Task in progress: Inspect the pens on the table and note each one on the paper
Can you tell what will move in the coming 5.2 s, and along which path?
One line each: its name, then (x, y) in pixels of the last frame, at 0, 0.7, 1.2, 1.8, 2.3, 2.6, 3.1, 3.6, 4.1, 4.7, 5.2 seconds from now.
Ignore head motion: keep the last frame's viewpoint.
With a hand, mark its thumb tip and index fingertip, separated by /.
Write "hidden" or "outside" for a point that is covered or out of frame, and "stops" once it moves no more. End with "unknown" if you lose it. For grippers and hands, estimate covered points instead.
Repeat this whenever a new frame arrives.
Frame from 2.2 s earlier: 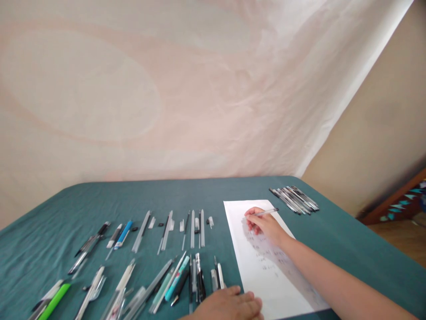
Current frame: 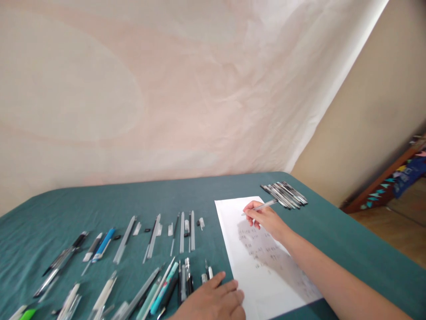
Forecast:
clear pen with black end: (260, 207) (254, 213) stops
right hand: (247, 211)/(247, 213) (244, 219)/(243, 221) (244, 220)/(243, 221) (244, 221)/(243, 222) stops

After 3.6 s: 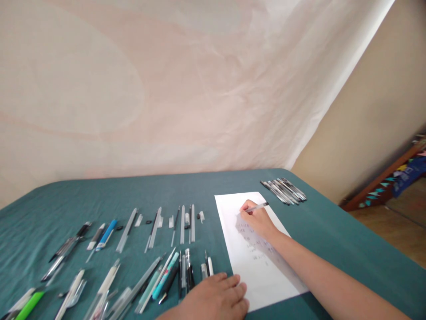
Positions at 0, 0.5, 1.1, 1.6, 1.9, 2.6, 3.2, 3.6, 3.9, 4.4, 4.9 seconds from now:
clear pen with black end: (254, 208) (255, 209) (255, 209) (255, 208) (258, 207) (258, 206) (254, 202) (249, 210) (244, 214) (235, 229) (236, 230)
small clear pen cap: (202, 215) (202, 215) (202, 215) (202, 215) (202, 215) (202, 215) (214, 215) (218, 221) (218, 222) (221, 230) (225, 230)
left hand: (246, 318)/(249, 308) (245, 317)/(248, 307) (245, 318)/(250, 309) (246, 318)/(250, 308) (245, 318)/(249, 308) (208, 235)/(218, 234) (211, 216)/(214, 216) (214, 222)/(217, 221) (215, 225)/(220, 222) (223, 232)/(227, 233) (223, 230)/(226, 238)
right hand: (244, 214)/(243, 215) (245, 215)/(244, 217) (245, 214)/(245, 216) (245, 215)/(245, 216) (245, 210)/(246, 213) (245, 206)/(244, 206) (247, 201)/(245, 200) (249, 206)/(246, 209) (245, 212)/(241, 213) (233, 233)/(231, 232) (231, 233)/(230, 232)

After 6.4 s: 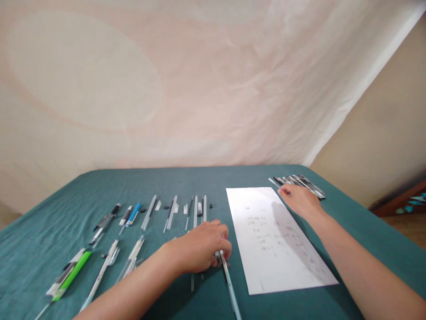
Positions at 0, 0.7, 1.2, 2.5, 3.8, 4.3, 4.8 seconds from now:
pale blue pen barrel: (229, 283) (233, 250) (215, 236) (216, 229) (236, 233) (238, 240) (237, 240)
thin pen refill: (224, 264) (224, 264) (228, 278) (233, 193) (242, 237) hidden hidden
small metal pen tip: (228, 264) (228, 264) (228, 264) (233, 264) (247, 232) (244, 239) (242, 240)
left hand: (216, 264)/(227, 263) (220, 238)/(224, 235) (218, 209)/(218, 214) (227, 206)/(232, 216) (243, 235)/(245, 245) (244, 240)/(245, 253) (241, 240)/(239, 257)
right hand: (281, 191)/(281, 195) (245, 280)/(252, 282) (244, 280)/(242, 281) (235, 262)/(234, 257) (252, 229)/(249, 227) (248, 238)/(245, 240) (243, 242)/(242, 243)

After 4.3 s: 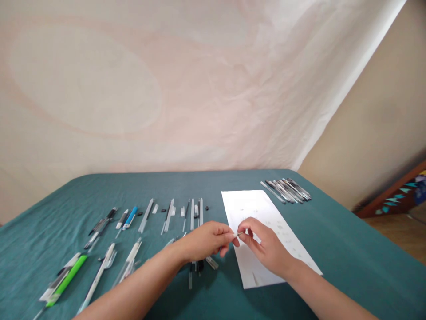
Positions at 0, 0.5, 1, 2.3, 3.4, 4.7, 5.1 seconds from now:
pale blue pen barrel: (233, 236) (232, 237) (232, 235) (232, 228) (264, 202) stops
small metal pen tip: (238, 234) (237, 236) (237, 235) (241, 229) (247, 207) stops
left hand: (238, 236)/(239, 250) (236, 237)/(235, 254) (235, 236)/(237, 251) (227, 231)/(225, 238) (250, 287)/(261, 273) stops
right hand: (242, 235)/(240, 238) (238, 239)/(237, 241) (240, 237)/(237, 240) (242, 233)/(239, 233) (250, 205)/(251, 208) stops

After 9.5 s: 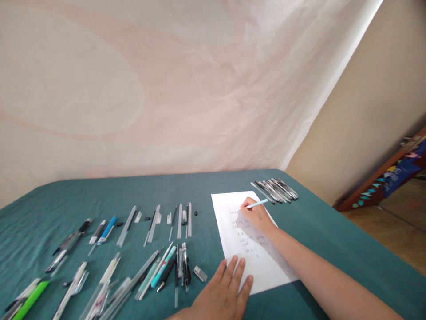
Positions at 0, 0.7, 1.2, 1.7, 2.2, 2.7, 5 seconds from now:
pale blue pen barrel: (256, 204) (257, 204) (257, 205) (259, 204) (264, 201) (251, 229) (261, 187)
small metal pen tip: (240, 210) (241, 211) (241, 211) (240, 206) (238, 203) (221, 229) hidden
wide translucent pen cap: (200, 274) (200, 274) (200, 274) (206, 258) (211, 243) (216, 229) hidden
left hand: (242, 303)/(253, 280) (242, 301)/(252, 280) (243, 303)/(253, 280) (212, 288)/(217, 276) (215, 236)/(218, 235) (215, 234)/(220, 230) unknown
right hand: (245, 210)/(243, 211) (245, 210)/(244, 212) (245, 210)/(245, 212) (244, 206)/(244, 209) (251, 197)/(246, 201) (250, 225)/(246, 229) (267, 196)/(266, 196)

